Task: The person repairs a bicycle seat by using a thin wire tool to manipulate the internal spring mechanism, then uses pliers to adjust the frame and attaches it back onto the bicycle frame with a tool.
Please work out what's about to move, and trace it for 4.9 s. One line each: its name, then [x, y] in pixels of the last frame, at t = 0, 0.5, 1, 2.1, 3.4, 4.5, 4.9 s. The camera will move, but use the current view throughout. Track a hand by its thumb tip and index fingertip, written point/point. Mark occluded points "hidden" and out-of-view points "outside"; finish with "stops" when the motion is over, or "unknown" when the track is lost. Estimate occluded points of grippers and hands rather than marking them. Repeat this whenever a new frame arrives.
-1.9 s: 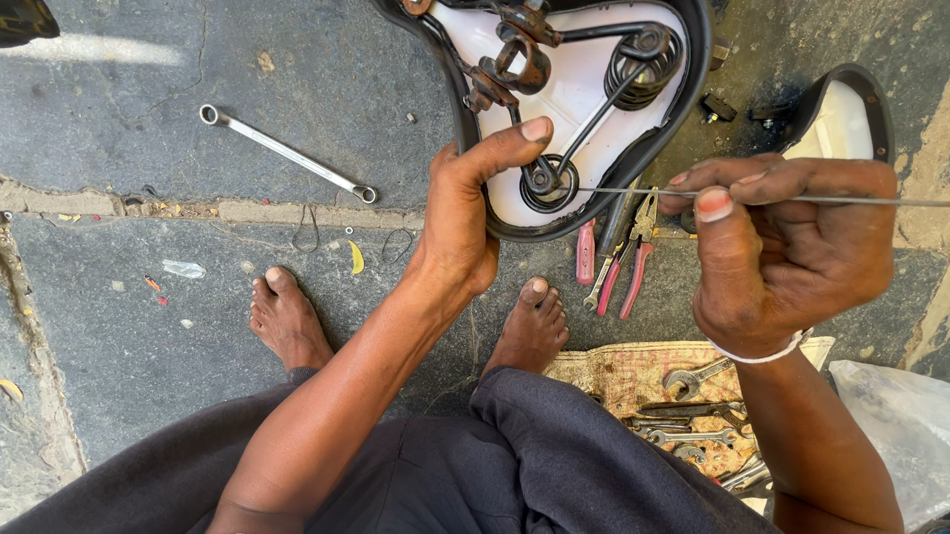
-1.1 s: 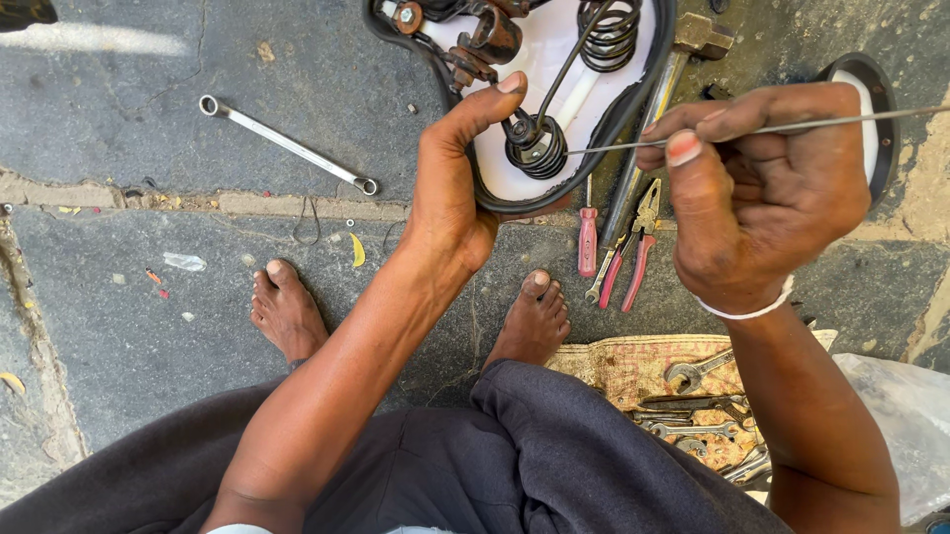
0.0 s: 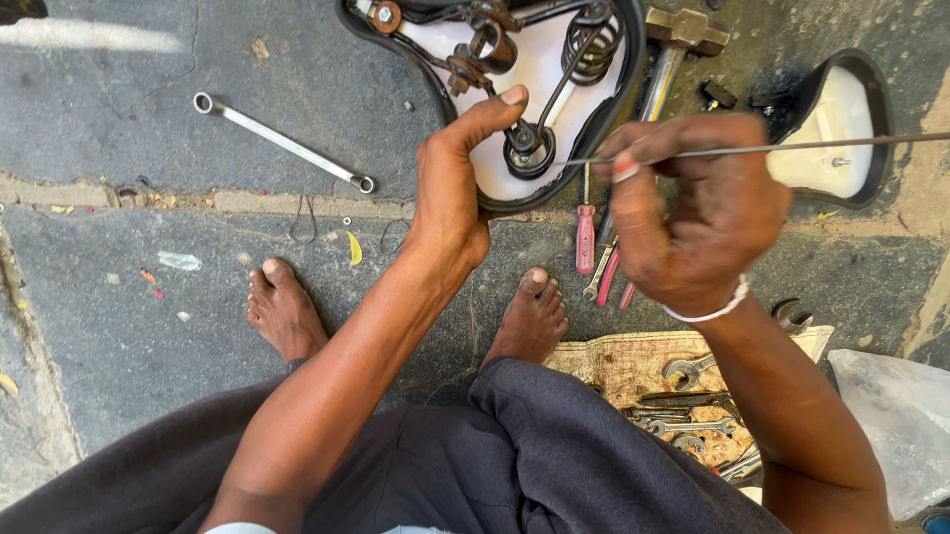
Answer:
black bicycle seat with coil springs: [522, 77] [522, 78] [460, 78] [460, 78] [504, 63] stops
long thin metal wire rod: [750, 148] [742, 130] [784, 133] [694, 98] [758, 95] [754, 126] [758, 151]
small metal nut: hidden hidden [604, 82] [578, 49] [561, 134] hidden hidden
left hand: [507, 101]/[523, 98] [506, 106]/[518, 107] [449, 86]/[461, 79] [450, 96]/[455, 91] [475, 74]/[500, 75] stops
right hand: [644, 146]/[665, 135] [663, 133]/[681, 126] [696, 105]/[709, 106] [662, 81]/[670, 81] [682, 98]/[707, 86] [621, 124]/[646, 115] [631, 134]/[637, 136]

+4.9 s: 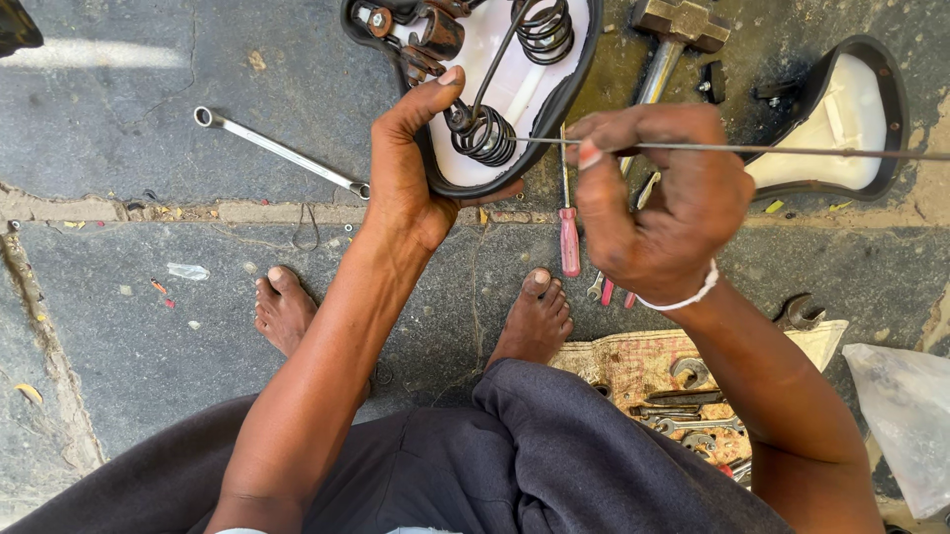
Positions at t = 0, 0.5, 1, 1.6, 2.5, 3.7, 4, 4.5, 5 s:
black bicycle seat with coil springs: [490, 68] [490, 70] [472, 59] [463, 47] [473, 45] [481, 54] stops
long thin metal wire rod: [735, 148] [731, 159] [725, 128] [650, 133] [720, 179] [729, 191] stops
left hand: [454, 76]/[477, 77] [452, 76]/[480, 82] [466, 87]/[474, 85] [481, 87]/[440, 72] [477, 99]/[451, 78] [469, 105]/[472, 88] [471, 105]/[478, 93] stops
right hand: [606, 134]/[612, 136] [623, 137]/[643, 130] [622, 125]/[639, 116] [609, 131]/[618, 124] [634, 155]/[656, 152] [643, 163]/[666, 168] [636, 165]/[661, 168] stops

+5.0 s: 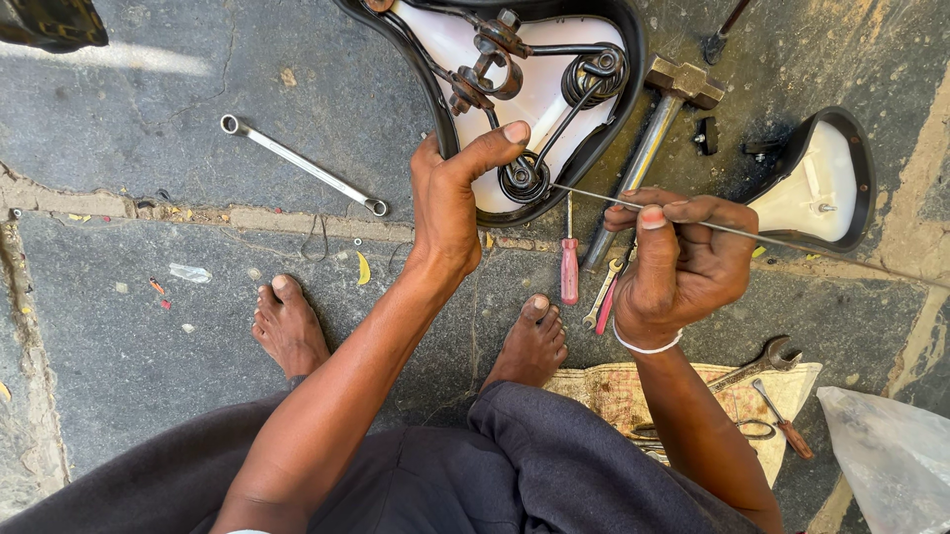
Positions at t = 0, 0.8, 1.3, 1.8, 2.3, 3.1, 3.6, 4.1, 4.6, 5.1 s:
long thin metal wire rod: [745, 234] [742, 225] [744, 229] [743, 232] [746, 224] [746, 221] [746, 321] [749, 339] [702, 229] [763, 296]
left hand: [511, 137]/[507, 127] [512, 137]/[508, 122] [514, 140]/[510, 130] [512, 139]/[511, 130] [515, 140]/[510, 130] [519, 143]/[513, 129] [482, 110]/[503, 105] [488, 109]/[502, 110] [491, 112]/[515, 113] [499, 116]/[521, 118]
right hand: [658, 205]/[686, 201] [672, 201]/[696, 202] [670, 203]/[696, 204] [668, 205]/[689, 208] [679, 197]/[703, 198] [676, 194]/[694, 195] [645, 250]/[661, 256] [613, 231]/[626, 223] [633, 209]/[648, 209] [648, 235]/[671, 228]

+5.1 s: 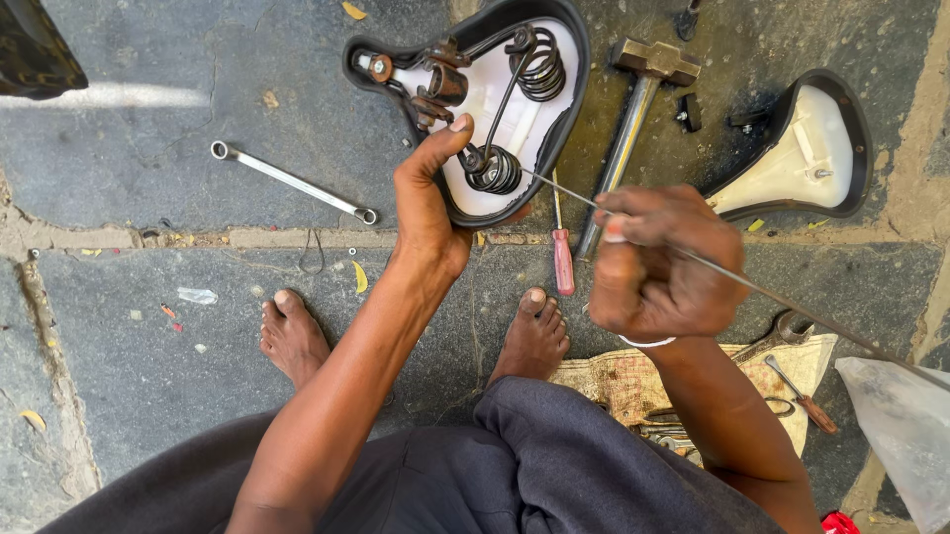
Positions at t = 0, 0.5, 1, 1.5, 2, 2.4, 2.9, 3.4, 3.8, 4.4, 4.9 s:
black bicycle seat with coil springs: [493, 104] [501, 99] [502, 107] [498, 104] [516, 118] [509, 115] [510, 114] [502, 114] [507, 115] [402, 110] [360, 138]
long thin metal wire rod: [735, 277] [650, 219] [724, 205] [723, 183] [723, 199] [727, 186] [729, 177] [705, 170] [745, 181] hidden hidden
pink-handled pliers: [577, 277] [577, 277] [577, 277] [577, 277] [577, 277] [577, 277] [577, 277] [577, 277] [577, 277] [630, 258] [661, 337]
left hand: [464, 125]/[492, 124] [470, 132]/[490, 130] [474, 133]/[490, 130] [476, 137]/[494, 139] [491, 149]/[508, 150] [484, 141]/[499, 142] [483, 144]/[501, 141] [482, 143]/[499, 142] [485, 144]/[499, 145] [407, 146]/[343, 117] [349, 192]/[307, 122]
right hand: [617, 227]/[636, 218] [614, 210]/[623, 207] [623, 183]/[630, 188] [623, 177]/[626, 178] [627, 181]/[630, 182] [658, 164]/[662, 164] [653, 165]/[649, 162] [645, 158]/[639, 159] [734, 164]/[726, 163] [631, 273]/[650, 267] [665, 360]/[637, 331]

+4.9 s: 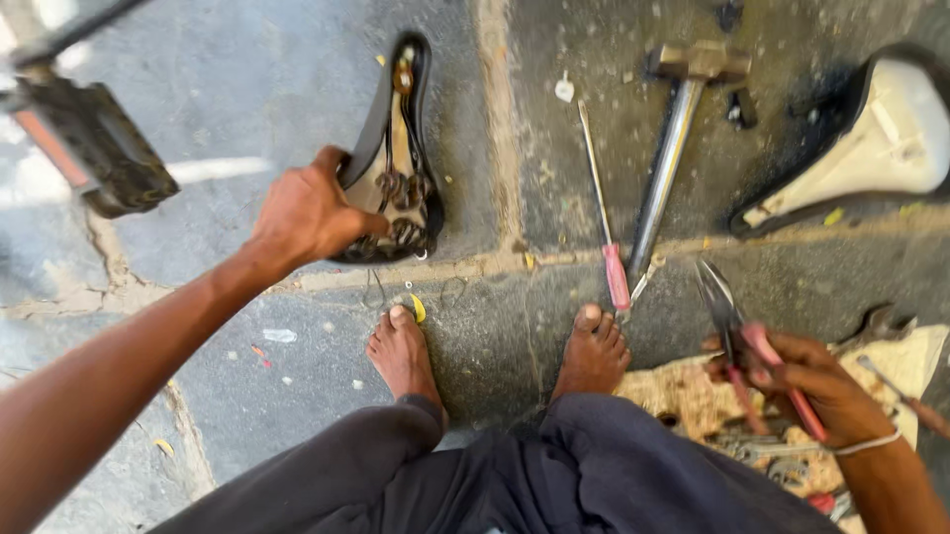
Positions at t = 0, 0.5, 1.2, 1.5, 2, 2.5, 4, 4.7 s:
black bicycle seat with coil springs: [389, 171] [433, 174] [438, 173] [437, 163] [438, 173] [433, 173] [429, 171] [437, 159]
pink-handled pliers: [747, 344] [524, 135] [531, 136] [550, 142] [529, 131] [529, 150] [523, 134] [528, 167]
left hand: [382, 224]/[343, 164] [384, 211]/[387, 138] [398, 203]/[400, 155] [397, 194]/[399, 151] [402, 201]/[400, 156] [400, 196]/[395, 154] [403, 192]/[391, 158] [402, 200]/[398, 130]
right hand: [757, 371]/[722, 335] [560, 189]/[549, 138] [563, 148]/[561, 118] [548, 180]/[537, 172] [558, 158]/[544, 112] [551, 200]/[547, 164] [556, 173]/[549, 142] [521, 213]/[537, 218]

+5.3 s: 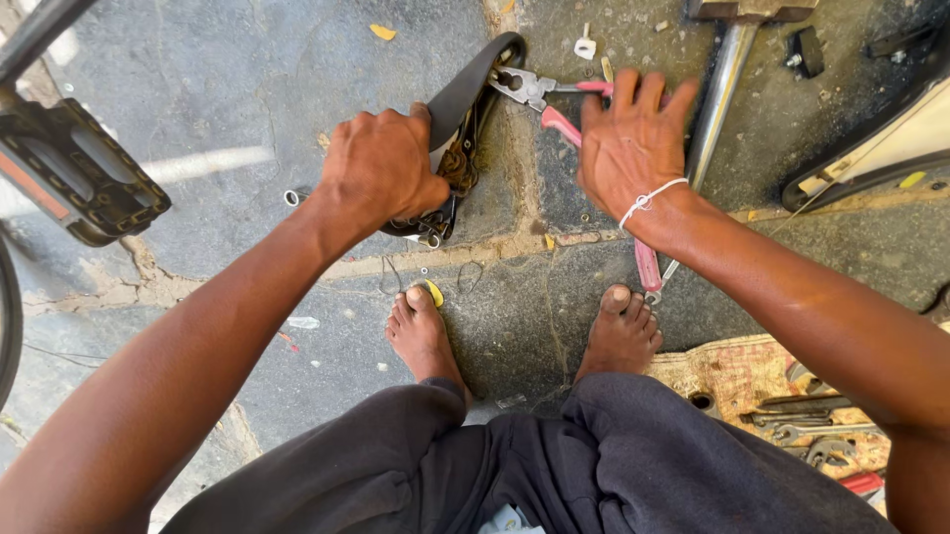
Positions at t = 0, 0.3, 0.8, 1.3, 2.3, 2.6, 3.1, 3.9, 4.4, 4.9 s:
black bicycle seat with coil springs: [453, 145] [457, 137] [453, 133] [395, 143] outside outside [161, 441] outside hidden hidden
pink-handled pliers: [552, 101] [554, 95] [552, 103] [562, 188] stops
small open-ended wrench: [667, 274] [667, 274] [667, 274] [667, 274] [929, 375] outside outside hidden hidden hidden
left hand: [411, 181]/[408, 127] [416, 176]/[410, 120] [423, 177]/[414, 106] [386, 165]/[382, 147] outside outside [167, 516]/[204, 421] outside unknown
right hand: [599, 134]/[611, 103] [612, 146]/[636, 115] [611, 167]/[624, 167] [608, 208]/[637, 191] outside/[937, 327] outside outside unknown

